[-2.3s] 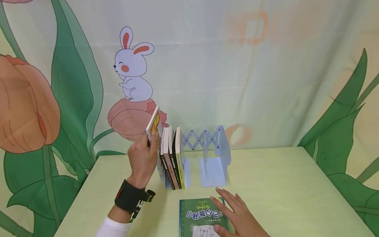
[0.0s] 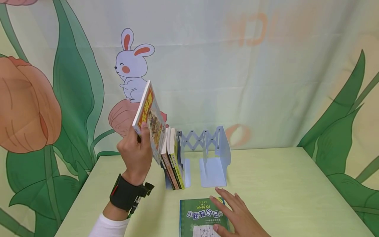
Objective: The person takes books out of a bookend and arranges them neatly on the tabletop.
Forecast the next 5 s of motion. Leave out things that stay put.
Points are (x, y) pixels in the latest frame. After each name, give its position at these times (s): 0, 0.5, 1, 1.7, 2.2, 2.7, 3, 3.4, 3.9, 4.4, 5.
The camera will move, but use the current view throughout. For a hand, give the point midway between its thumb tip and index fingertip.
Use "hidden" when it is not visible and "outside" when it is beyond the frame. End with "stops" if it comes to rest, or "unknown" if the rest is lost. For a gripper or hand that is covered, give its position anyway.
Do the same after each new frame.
light blue book with red and yellow title: (152, 124) (156, 122) (164, 128) (175, 147) (182, 158) (186, 172) (185, 175) (188, 183) (194, 187) (197, 190) (202, 195)
left hand: (145, 123) (148, 124) (154, 132) (163, 149) (167, 160) (170, 170) (169, 172) (172, 174) (178, 174) (180, 175) (182, 174)
right hand: (205, 200) (206, 196) (206, 186) (206, 179) (207, 178) (208, 177) (208, 177) (207, 177) (207, 177) (207, 176) (212, 173)

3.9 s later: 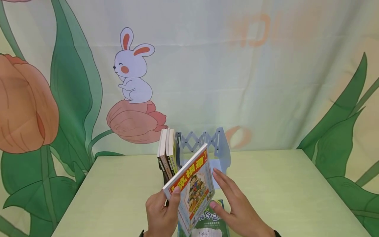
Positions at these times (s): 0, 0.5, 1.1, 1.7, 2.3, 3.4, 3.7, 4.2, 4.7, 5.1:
light blue book with red and yellow title: (193, 190) (197, 193) (201, 198) (202, 200) (203, 196) (206, 192) (207, 192) (206, 200) (207, 208) (206, 214)
left hand: (176, 177) (179, 178) (181, 176) (180, 173) (180, 171) (179, 167) (180, 168) (179, 172) (181, 177) (182, 183)
right hand: (206, 180) (207, 179) (212, 175) (213, 173) (217, 171) (220, 169) (220, 169) (217, 175) (218, 181) (216, 187)

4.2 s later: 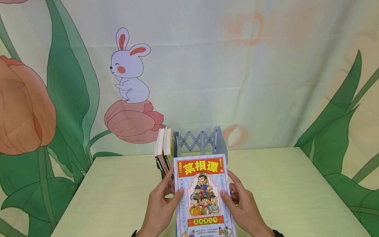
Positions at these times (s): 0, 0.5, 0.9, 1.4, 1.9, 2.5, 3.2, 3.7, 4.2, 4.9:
light blue book with red and yellow title: (204, 198) (205, 206) (204, 212) (203, 219) (203, 222) (203, 224) stops
left hand: (177, 171) (179, 176) (180, 182) (179, 190) (180, 195) (179, 200) stops
right hand: (214, 173) (216, 179) (214, 186) (212, 193) (211, 198) (211, 202) (211, 203) stops

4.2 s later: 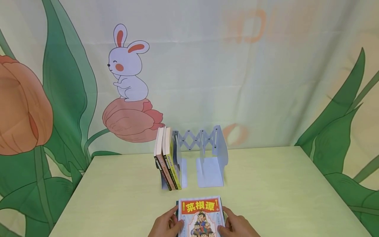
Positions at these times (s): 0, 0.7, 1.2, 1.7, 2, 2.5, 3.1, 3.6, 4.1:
left hand: (179, 203) (178, 201) (178, 199) (175, 192) (176, 187) (176, 181) (168, 166) (160, 158) (155, 151)
right hand: (210, 206) (211, 204) (211, 203) (208, 203) (207, 201) (204, 198) stops

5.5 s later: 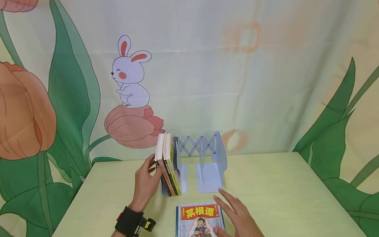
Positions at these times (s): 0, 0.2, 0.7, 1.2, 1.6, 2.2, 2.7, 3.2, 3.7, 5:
dark illustrated book with black spine: (160, 168) (160, 168) (160, 168) (160, 168) (161, 167) (160, 168) (160, 169) (158, 163) (156, 157) (154, 147)
left hand: (158, 154) (158, 155) (158, 154) (159, 154) (159, 155) (158, 155) (157, 152) (155, 147) (154, 144) (152, 136)

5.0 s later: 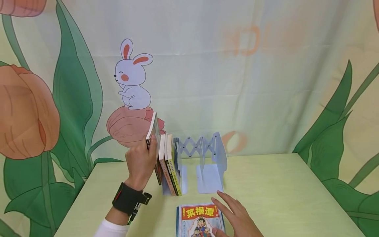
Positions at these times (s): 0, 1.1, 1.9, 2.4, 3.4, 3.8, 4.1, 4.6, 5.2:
dark illustrated book with black spine: (155, 147) (154, 141) (152, 135) (151, 131) (165, 136) (169, 141) (172, 144) (175, 149) (181, 161)
left hand: (153, 137) (152, 131) (150, 128) (148, 125) (155, 131) (158, 136) (159, 139) (162, 145) (165, 154)
right hand: (205, 202) (205, 201) (205, 201) (207, 199) (209, 193) (210, 188) (211, 184) (211, 180) (211, 177)

